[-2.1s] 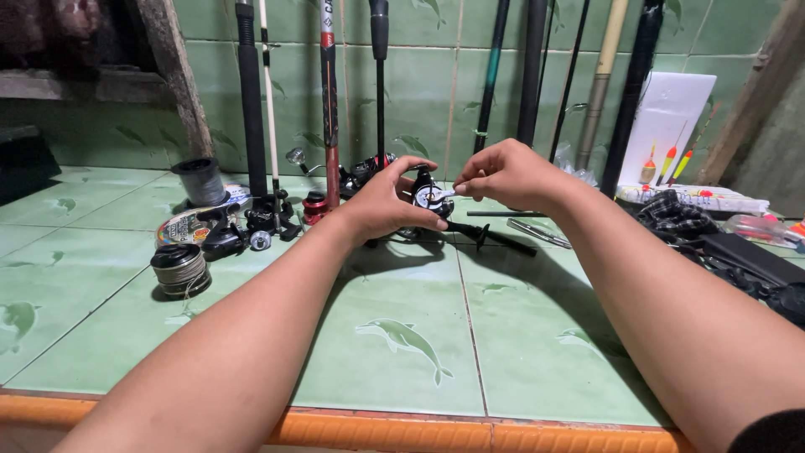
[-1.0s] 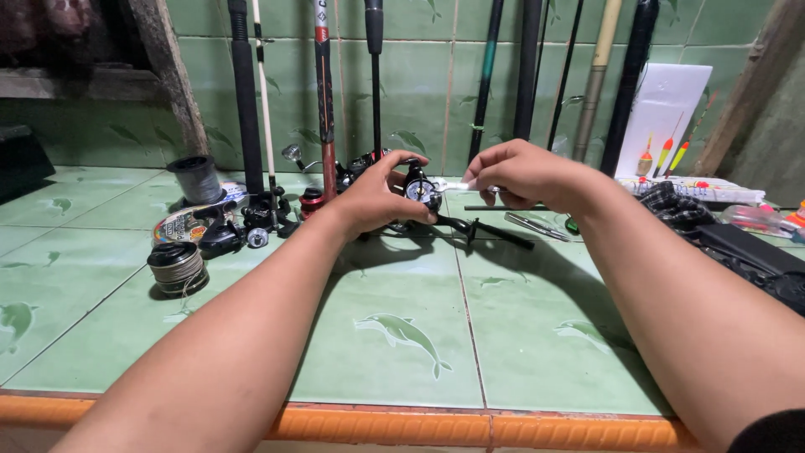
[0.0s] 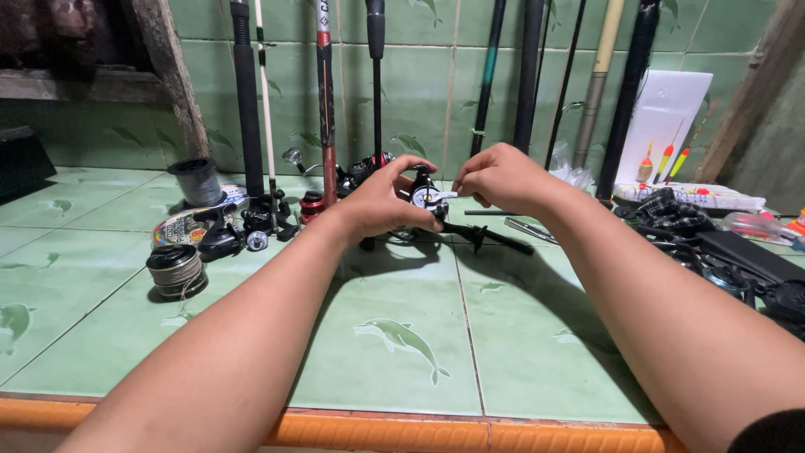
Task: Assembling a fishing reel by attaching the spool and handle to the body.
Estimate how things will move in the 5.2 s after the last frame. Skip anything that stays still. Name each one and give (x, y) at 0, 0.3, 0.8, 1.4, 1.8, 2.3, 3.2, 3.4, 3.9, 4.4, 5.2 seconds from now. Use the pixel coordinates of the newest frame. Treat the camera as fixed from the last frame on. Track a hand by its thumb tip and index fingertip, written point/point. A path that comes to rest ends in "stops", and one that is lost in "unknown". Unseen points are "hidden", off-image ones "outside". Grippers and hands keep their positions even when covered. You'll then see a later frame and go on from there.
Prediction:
right hand: (465, 189)/(457, 198) (462, 191)/(453, 198) (468, 188)/(460, 195) (466, 204)/(468, 215) (475, 189)/(480, 200) (458, 209)/(468, 219) (461, 180)/(452, 184) (462, 184)/(454, 191) (473, 185)/(469, 199) (465, 176)/(457, 187) (475, 182)/(474, 193)

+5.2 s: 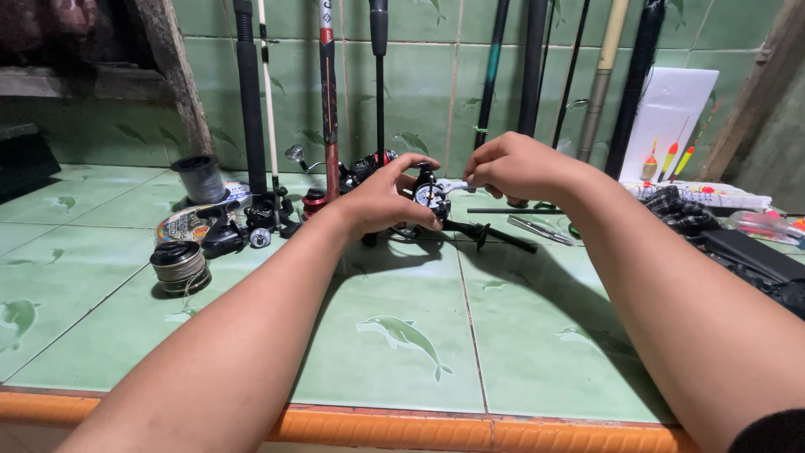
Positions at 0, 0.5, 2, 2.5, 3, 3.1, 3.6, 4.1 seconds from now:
small silver wrench: (454, 185) (449, 189) (449, 198) (455, 185) (447, 196) (446, 199) (461, 184) (446, 193)
right hand: (478, 181)/(477, 191) (470, 180)/(464, 188) (464, 200)/(466, 210) (473, 182)/(476, 193) (464, 194)/(465, 202) (463, 201)/(464, 208) (474, 179)/(479, 186) (460, 185)/(459, 192)

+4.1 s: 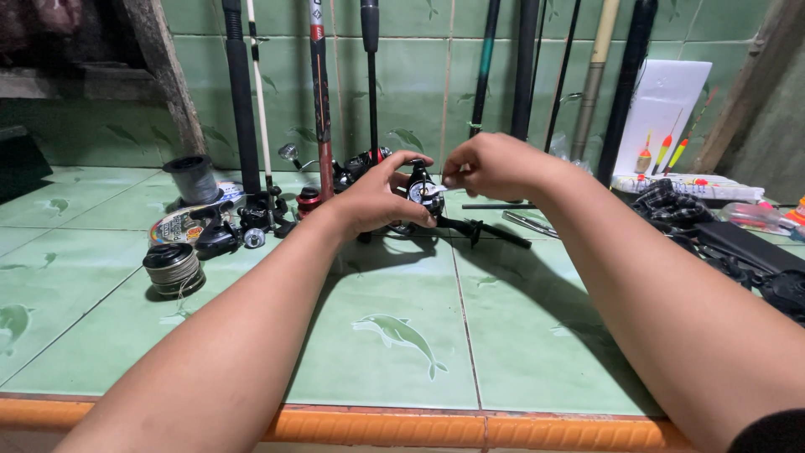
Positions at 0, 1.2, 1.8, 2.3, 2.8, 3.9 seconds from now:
small silver wrench: (438, 189) (439, 177) (439, 195) (510, 210) hidden hidden
right hand: (451, 181)/(451, 188) (453, 174)/(447, 184) (453, 205)/(455, 210) (518, 215)/(516, 209) (512, 226)/(509, 217) (435, 196)/(426, 183)

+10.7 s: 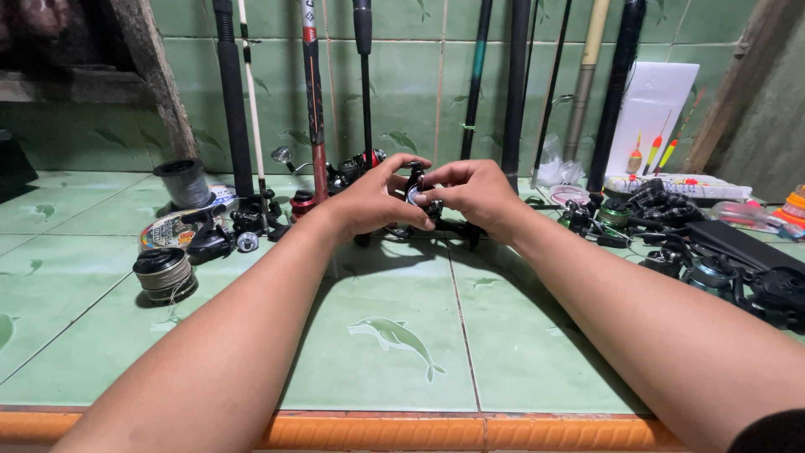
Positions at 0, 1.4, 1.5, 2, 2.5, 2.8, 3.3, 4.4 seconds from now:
black fishing reel body: (423, 219) (423, 219) (423, 219) (413, 211) (406, 205) (407, 204) (408, 205) (426, 217)
small rotor nut: (420, 193) (418, 171) (421, 166) (460, 163) (452, 205) (459, 224) (457, 244) (457, 244)
left hand: (431, 226)/(430, 166) (432, 227)/(429, 166) (434, 228)/(431, 164) (438, 206)/(408, 148) (410, 199)/(377, 148) (420, 197)/(390, 142) (420, 201)/(397, 143) (417, 225)/(417, 209)
right hand: (415, 203)/(420, 182) (416, 185)/(424, 166) (420, 179)/(428, 162) (463, 173)/(464, 156) (456, 208)/(458, 197) (461, 233)/(461, 218) (463, 240)/(455, 228) (442, 218)/(432, 176)

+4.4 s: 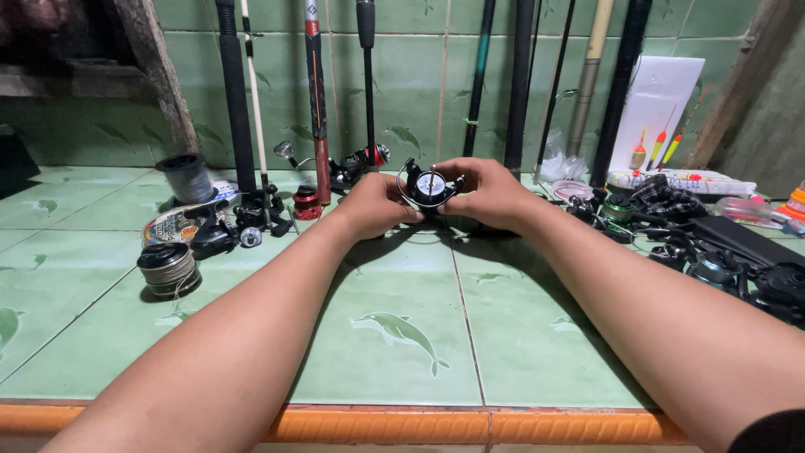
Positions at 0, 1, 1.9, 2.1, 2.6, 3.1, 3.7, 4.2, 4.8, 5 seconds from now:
black reel rotor with bail wire: (430, 187) (431, 186) (429, 184) (428, 184) (430, 159) (451, 162) (419, 222) (427, 215) (419, 222) (419, 222)
black fishing reel body: (428, 210) (428, 211) (427, 209) (426, 208) (423, 197) (408, 192) (419, 187) stops
left hand: (418, 219)/(418, 203) (419, 218)/(419, 199) (421, 217)/(424, 201) (424, 216)/(425, 198) (413, 215)/(409, 194) (405, 211)/(391, 187) (374, 229)/(366, 214) (386, 219)/(388, 202) (397, 197)/(400, 187) (398, 195)/(402, 190)
right hand: (443, 211)/(434, 169) (433, 205)/(436, 171) (434, 199)/(436, 165) (436, 198)/(437, 164) (436, 174)/(438, 141) (465, 166)/(462, 146) (439, 234)/(436, 215) (438, 231)/(456, 219) (463, 245)/(455, 231) (461, 247)/(458, 239)

